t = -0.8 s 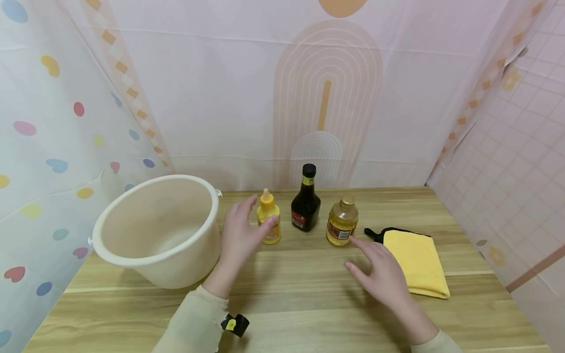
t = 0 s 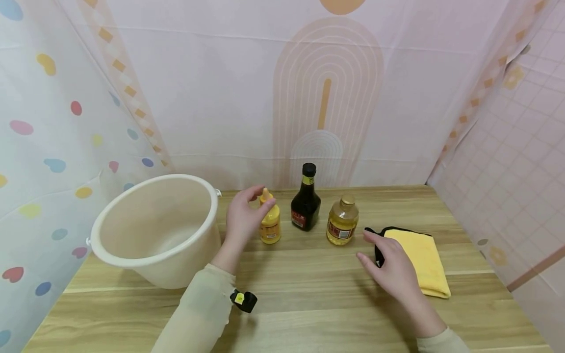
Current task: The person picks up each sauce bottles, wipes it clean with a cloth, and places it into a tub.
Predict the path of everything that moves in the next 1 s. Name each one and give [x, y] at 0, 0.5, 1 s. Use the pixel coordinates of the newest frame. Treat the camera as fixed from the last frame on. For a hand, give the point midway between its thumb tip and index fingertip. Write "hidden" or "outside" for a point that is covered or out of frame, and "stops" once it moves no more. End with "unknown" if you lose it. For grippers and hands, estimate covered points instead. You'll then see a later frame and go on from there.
right hand: [347, 243] [354, 240] [363, 235]

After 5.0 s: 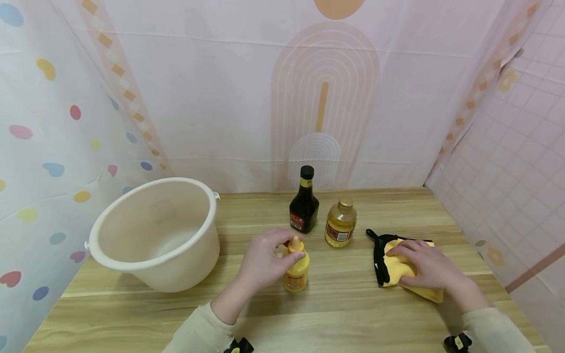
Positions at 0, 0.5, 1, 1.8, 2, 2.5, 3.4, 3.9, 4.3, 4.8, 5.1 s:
yellow cloth with black trim: [406, 265] [404, 268] [398, 271] [368, 267] [357, 266] [328, 268] [326, 272] [329, 276] [329, 279] [333, 285] [337, 277]
right hand: [378, 265] [376, 261] [371, 256] [342, 245] [331, 242] [302, 243] [302, 256] [306, 261] [307, 268] [309, 281] [312, 265]

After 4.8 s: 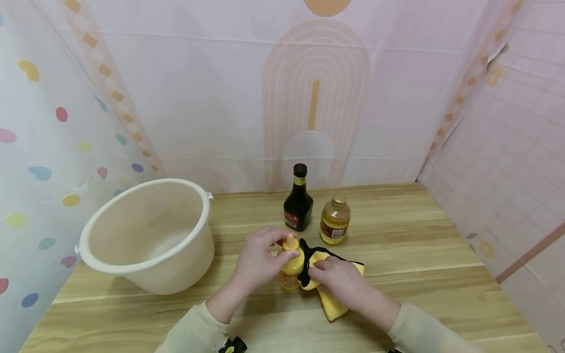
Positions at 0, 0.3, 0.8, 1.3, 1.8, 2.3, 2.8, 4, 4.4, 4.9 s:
yellow cloth with black trim: [328, 281] [332, 273] [319, 259] [319, 269] [323, 275] [327, 281] [332, 280] [319, 269] [321, 270] [324, 278]
right hand: [304, 278] [307, 262] [301, 250] [299, 260] [302, 269] [302, 279] [305, 275] [301, 262] [302, 264] [302, 272]

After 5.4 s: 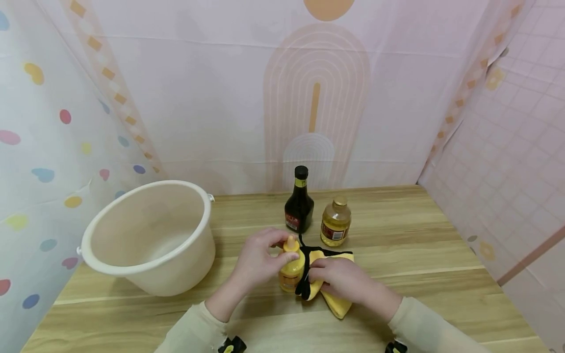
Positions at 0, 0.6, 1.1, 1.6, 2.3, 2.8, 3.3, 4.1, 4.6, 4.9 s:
yellow cloth with black trim: [328, 281] [332, 271] [337, 268] [339, 266] [334, 259] [316, 262] [316, 264] [319, 272] [322, 279] [325, 281]
right hand: [302, 281] [311, 263] [316, 256] [320, 254] [317, 248] [296, 253] [295, 257] [299, 264] [301, 271] [301, 276]

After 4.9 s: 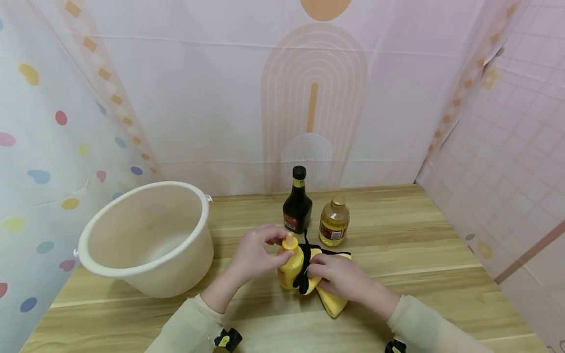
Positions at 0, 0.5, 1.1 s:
yellow cloth with black trim: [324, 280] [329, 281] [317, 263]
right hand: [300, 276] [303, 275] [296, 254]

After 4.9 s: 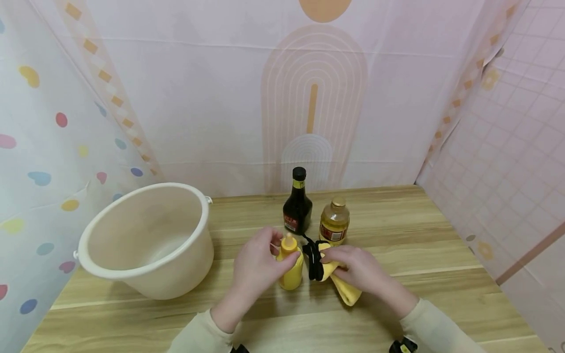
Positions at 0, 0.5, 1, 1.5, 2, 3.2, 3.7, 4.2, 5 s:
yellow cloth with black trim: [336, 274] [338, 271] [339, 264] [321, 259] [316, 260] [321, 274] [325, 279] [327, 279] [321, 263]
right hand: [312, 266] [315, 260] [318, 250] [301, 246] [294, 250] [300, 268] [299, 275] [300, 278] [300, 254]

